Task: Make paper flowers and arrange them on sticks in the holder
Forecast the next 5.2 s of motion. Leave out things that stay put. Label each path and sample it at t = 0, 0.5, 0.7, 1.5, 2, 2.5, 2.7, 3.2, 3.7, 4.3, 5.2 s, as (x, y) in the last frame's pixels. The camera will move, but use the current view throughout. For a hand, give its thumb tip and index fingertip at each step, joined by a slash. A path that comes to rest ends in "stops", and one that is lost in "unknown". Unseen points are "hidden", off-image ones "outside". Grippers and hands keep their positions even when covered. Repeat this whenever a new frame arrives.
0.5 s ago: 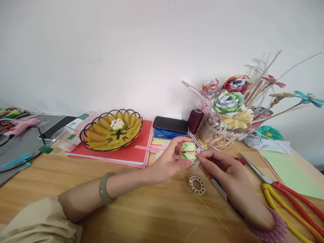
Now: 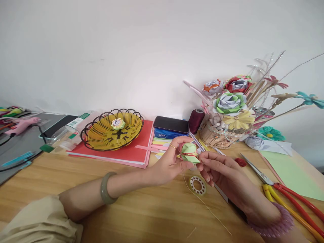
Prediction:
left hand: (195, 165)/(193, 143) (194, 164)/(192, 143) (193, 163)/(190, 142) (190, 161)/(187, 143) (191, 162)/(188, 143) (194, 166)/(190, 144) (193, 166)/(190, 145) (196, 171)/(193, 149) (192, 168)/(191, 148) (193, 172)/(192, 149) (196, 177)/(190, 151)
right hand: (199, 158)/(197, 163) (198, 160)/(197, 158) (199, 159)/(196, 157) (200, 154)/(195, 162) (197, 157)/(194, 161) (195, 159)/(194, 167) (194, 161)/(193, 166) (192, 170)/(195, 170) (195, 165)/(194, 174) (193, 170)/(192, 169) (193, 169)/(194, 171)

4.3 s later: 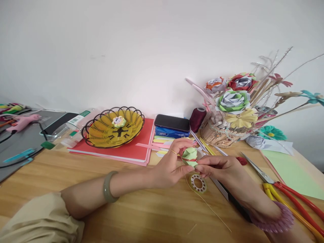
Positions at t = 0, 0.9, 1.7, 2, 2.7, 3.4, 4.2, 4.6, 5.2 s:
small multicolored paper rose: (189, 157) (190, 158) (190, 158) (190, 155) (190, 154) (195, 157) (191, 165) (189, 154) (191, 153)
left hand: (195, 170)/(194, 148) (198, 175)/(192, 149) (199, 176)/(193, 151) (195, 169)/(192, 146) (183, 143)/(195, 145) (183, 140)/(206, 148) (187, 147)/(201, 169) (194, 159)/(194, 141) (195, 164)/(195, 144)
right hand: (195, 168)/(193, 167) (195, 167)/(195, 169) (194, 168)/(196, 171) (198, 163)/(199, 172) (212, 152)/(207, 151) (195, 162)/(196, 145) (198, 159)/(194, 160) (206, 150)/(205, 157) (201, 154)/(200, 163)

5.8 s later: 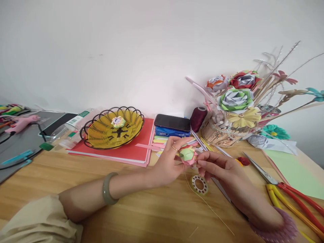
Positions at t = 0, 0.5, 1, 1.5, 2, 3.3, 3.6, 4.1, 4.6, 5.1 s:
small multicolored paper rose: (188, 155) (191, 149) (188, 153) (191, 162) (188, 153) (190, 155) (190, 156) (192, 158) (193, 158) (192, 154)
left hand: (195, 164)/(194, 139) (191, 164)/(187, 131) (187, 149)/(195, 151) (186, 172)/(201, 149) (193, 153)/(198, 142) (193, 161)/(201, 149) (194, 163)/(201, 150) (193, 165)/(206, 153) (191, 160)/(204, 146) (193, 160)/(206, 155)
right hand: (196, 161)/(195, 163) (202, 162)/(200, 163) (203, 162)/(200, 158) (202, 159)/(199, 157) (199, 157)/(198, 167) (201, 156)/(196, 160) (198, 160)/(196, 166) (200, 159)/(206, 174) (200, 158)/(199, 168) (197, 158)/(196, 167)

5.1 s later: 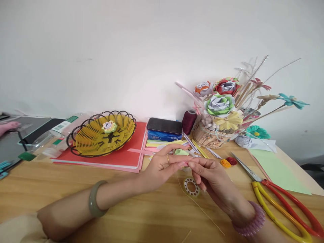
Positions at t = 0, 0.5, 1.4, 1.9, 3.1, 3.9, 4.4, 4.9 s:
small multicolored paper rose: (182, 157) (181, 158) (179, 155) (180, 156) (177, 149) stops
left hand: (183, 163)/(195, 157) (184, 160)/(192, 156) (179, 164)/(192, 158) (179, 165)/(192, 159) (178, 159)/(187, 154) (181, 157)/(188, 155) stops
right hand: (187, 161)/(186, 170) (187, 160)/(183, 165) (188, 160)/(185, 165) (190, 161)/(186, 167) (218, 126)/(215, 111) (227, 93)/(233, 85) (230, 109)/(228, 105) (242, 59)/(238, 66)

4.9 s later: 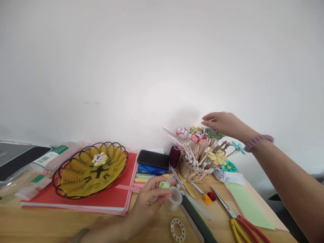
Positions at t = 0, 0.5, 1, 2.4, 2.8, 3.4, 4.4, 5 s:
small multicolored paper rose: (164, 186) (164, 186) (164, 188) (164, 190) (165, 191) (164, 191) (166, 194) (165, 195)
large green and pink paper rose on a stick: (196, 130) (201, 123) (211, 129) hidden hidden (238, 164) (219, 166) (224, 168)
left hand: (167, 196)/(173, 194) (166, 195)/(173, 193) (167, 197)/(173, 195) (166, 201)/(172, 198) (165, 201)/(173, 199) (165, 202)/(173, 200) (168, 204)/(175, 203) (168, 205)/(175, 203)
right hand: (203, 122)/(203, 123) (195, 119)/(201, 125) (208, 122)/(219, 131) unknown

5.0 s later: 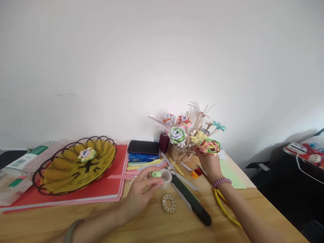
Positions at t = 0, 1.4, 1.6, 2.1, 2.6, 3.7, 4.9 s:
left hand: (159, 183)/(166, 181) (152, 168)/(161, 169) (154, 173)/(162, 167) (162, 185)/(161, 167) (160, 185)/(161, 172) stops
right hand: (196, 150)/(198, 149) (163, 170)/(160, 169) (165, 169)/(166, 174) (166, 171)/(169, 183) (162, 175)/(163, 185) (164, 174)/(163, 181) (161, 176)/(163, 187)

